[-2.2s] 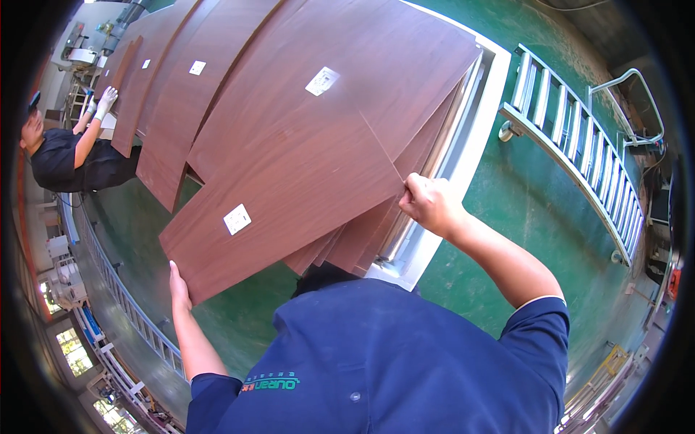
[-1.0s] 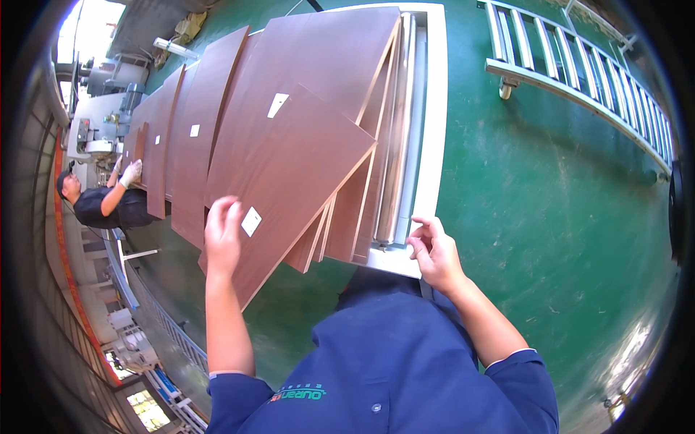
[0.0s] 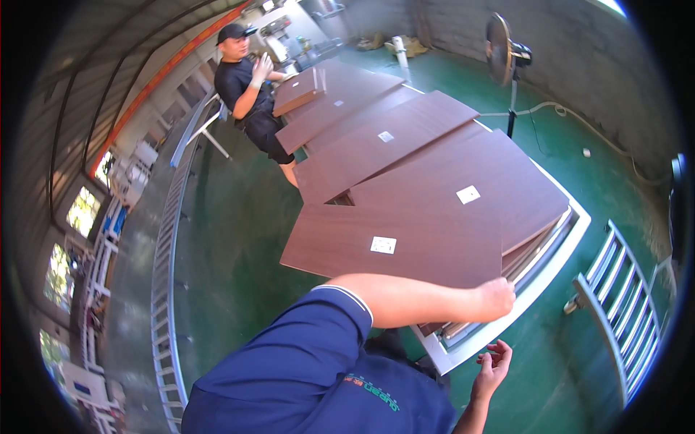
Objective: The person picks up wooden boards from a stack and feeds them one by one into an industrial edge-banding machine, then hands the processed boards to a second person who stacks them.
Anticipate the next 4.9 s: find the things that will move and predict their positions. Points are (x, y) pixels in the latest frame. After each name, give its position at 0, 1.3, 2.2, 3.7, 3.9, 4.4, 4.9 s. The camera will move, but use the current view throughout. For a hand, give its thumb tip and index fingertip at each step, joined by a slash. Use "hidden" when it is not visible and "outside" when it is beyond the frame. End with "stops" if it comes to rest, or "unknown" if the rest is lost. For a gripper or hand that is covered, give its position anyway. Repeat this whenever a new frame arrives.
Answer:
brown wooden board with white label: (396, 241) (451, 244) (453, 249) (469, 263) (494, 275) (441, 241) (441, 241)
long brown wooden board with white label: (382, 143) (382, 143) (382, 143) (382, 143) (382, 143) (371, 157) (372, 166)
wide brown wooden board with white label: (467, 190) (443, 183) (440, 196) (449, 206) (466, 214) (429, 209) (429, 209)
left hand: (498, 309)/(495, 306) (355, 256)/(359, 257) (351, 262)/(354, 263) (368, 252)/(374, 265) (369, 254)/(369, 267) (306, 186)/(317, 190) (310, 202)/(325, 206)
right hand: (487, 355)/(497, 342) (540, 197)/(548, 192) (537, 199)/(547, 213) (570, 225)/(566, 234) (574, 217)/(584, 213) (439, 209)/(446, 196) (422, 265)/(436, 256)

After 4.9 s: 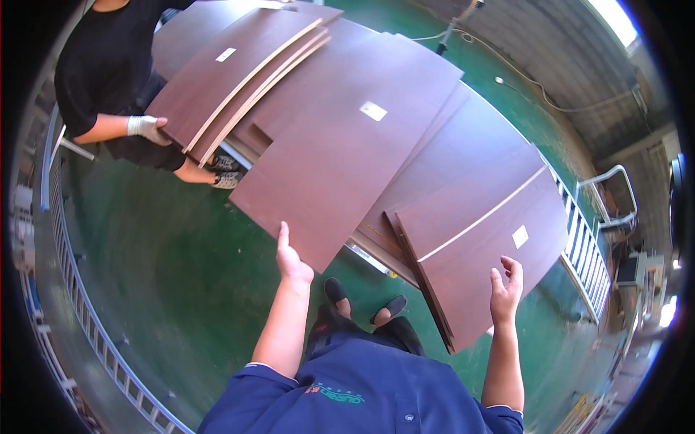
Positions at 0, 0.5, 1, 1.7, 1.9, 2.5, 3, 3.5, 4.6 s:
brown wooden board with white label: (502, 252) (502, 252) (502, 252) (502, 252) (510, 248) (499, 280) (479, 220) (370, 138) (348, 155)
long brown wooden board with white label: (350, 139) (345, 136) (348, 146) (347, 136) (354, 136) (351, 143) (361, 153) (303, 235) (377, 167)
left hand: (282, 223)/(298, 216) (256, 224)/(275, 214) (284, 238)/(287, 219) (264, 217)/(256, 224) (287, 176)/(261, 166) (271, 154)/(259, 174) (282, 160)/(273, 182) (281, 161)/(281, 178) (302, 162)/(289, 175)
right hand: (493, 272)/(502, 259) (464, 260)/(468, 250) (398, 172)/(394, 170) (503, 261)/(525, 269) (496, 277)/(519, 284) (511, 317)/(500, 314) (511, 266)/(499, 263) (420, 166)/(403, 180) (363, 231)/(364, 236)

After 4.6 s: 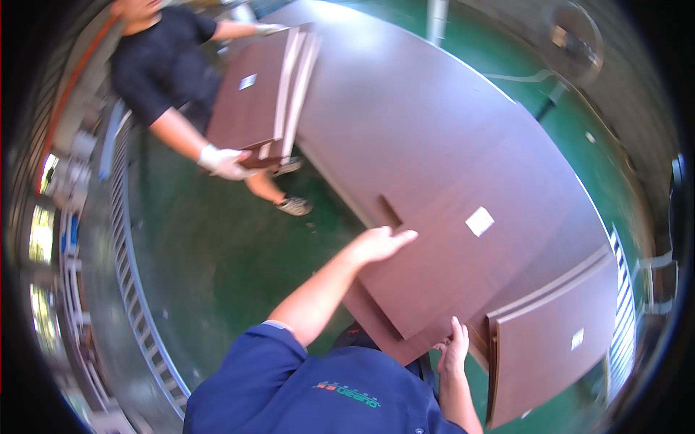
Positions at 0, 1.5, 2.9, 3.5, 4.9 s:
brown wooden board with white label: (462, 239) (429, 202) (505, 235) stops
long brown wooden board with white label: (382, 325) (382, 325) (382, 325) (463, 234) (541, 357)
left hand: (412, 236)/(389, 238) (362, 198)/(346, 223) (245, 125)/(234, 117) (380, 259)/(371, 252) (508, 329)/(483, 328)
right hand: (454, 318)/(451, 319) (436, 266)/(458, 252) (328, 161)/(336, 149) (435, 334)/(446, 330) (487, 408)/(486, 404)

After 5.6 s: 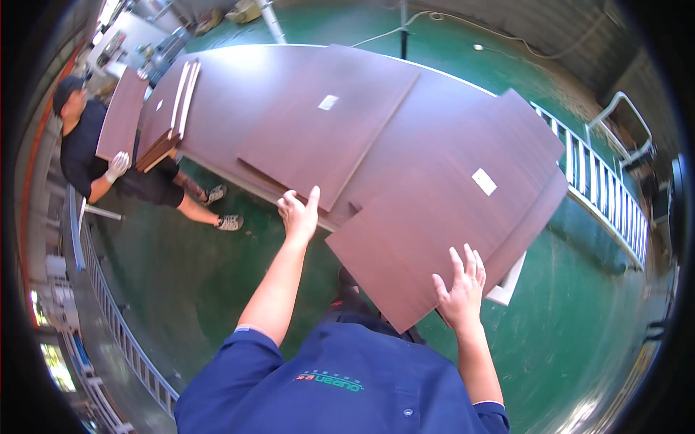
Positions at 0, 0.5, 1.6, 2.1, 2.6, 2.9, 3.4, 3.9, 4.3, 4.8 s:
brown wooden board with white label: (328, 122) (328, 122) (325, 138) (326, 126) (393, 126) (454, 174) (482, 202) stops
long brown wooden board with white label: (456, 208) (465, 214) (530, 123) stops
left hand: (317, 190)/(291, 192) (290, 198)/(278, 205) (230, 182)/(250, 186) (229, 176)/(250, 170) (288, 219)/(296, 205) (353, 253)/(355, 240) (386, 283)/(394, 261) (372, 262)/(387, 252) (358, 233)/(350, 244) (404, 254)/(388, 218)
right hand: (438, 277)/(455, 251) (439, 283)/(457, 256) (345, 177)/(352, 182) (334, 159)/(353, 147) (425, 193)/(445, 171) (472, 235)/(487, 209) (493, 259)/(500, 236) (495, 249)/(503, 241) (492, 263)/(500, 254) (474, 273)/(488, 256)

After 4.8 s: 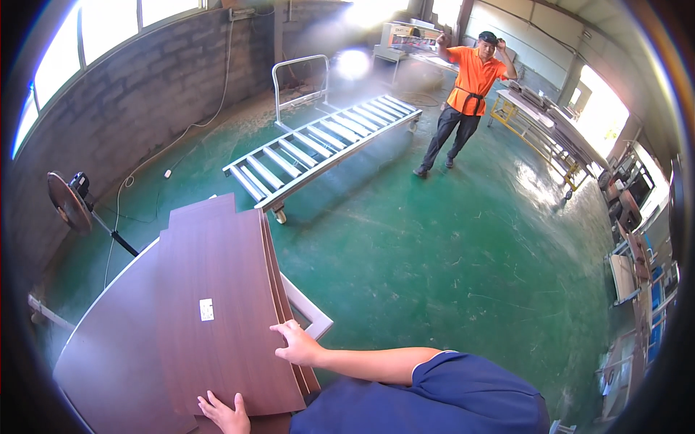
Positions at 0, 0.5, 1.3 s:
left hand: (240, 396)/(207, 391) (237, 396)/(205, 392) outside/(249, 424)
right hand: (278, 350)/(273, 328) (283, 348)/(278, 325) (249, 218)/(258, 202)

